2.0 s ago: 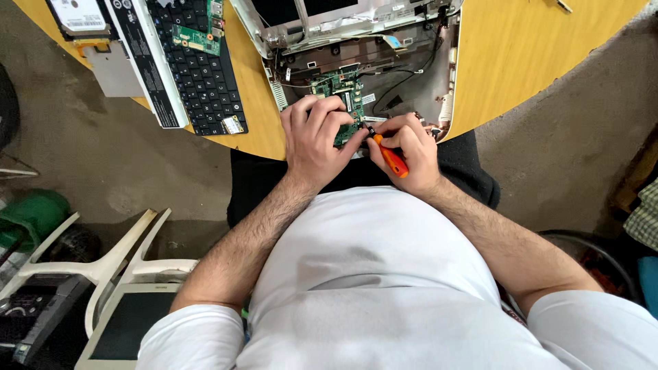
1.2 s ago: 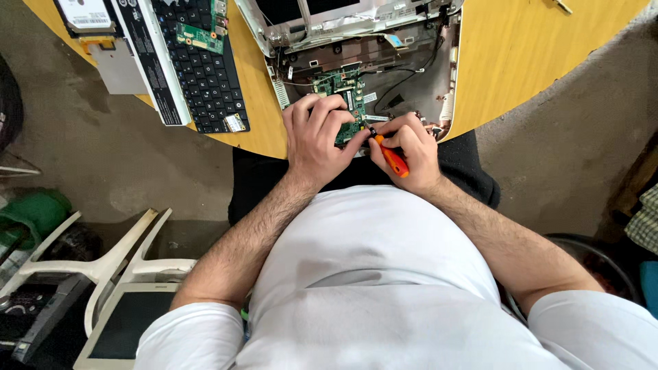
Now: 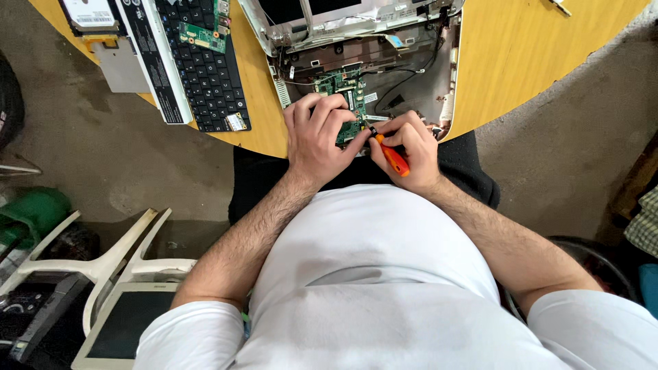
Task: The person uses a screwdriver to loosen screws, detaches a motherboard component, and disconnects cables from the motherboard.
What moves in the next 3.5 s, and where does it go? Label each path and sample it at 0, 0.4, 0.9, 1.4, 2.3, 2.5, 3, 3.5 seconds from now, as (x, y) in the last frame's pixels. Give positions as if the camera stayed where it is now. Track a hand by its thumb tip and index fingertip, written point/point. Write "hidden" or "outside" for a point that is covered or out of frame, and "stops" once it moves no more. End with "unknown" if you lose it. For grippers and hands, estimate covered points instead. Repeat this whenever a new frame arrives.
orange-handled screwdriver: (391, 154) (391, 154) (390, 153) (390, 152) (388, 138) (389, 135) (413, 142) (459, 154)
left hand: (371, 126)/(351, 122) (370, 126)/(351, 122) (370, 124)/(350, 121) (369, 123)/(349, 120) (354, 120)/(349, 122) (352, 120)/(348, 123) (352, 121)/(348, 126) (379, 124)/(368, 123)
right hand: (370, 139)/(387, 144) (370, 138)/(387, 144) (370, 138)/(386, 142) (370, 137)/(386, 140) (376, 111)/(374, 113) (376, 109)/(376, 113) (392, 129)/(397, 124) (438, 133)/(443, 133)

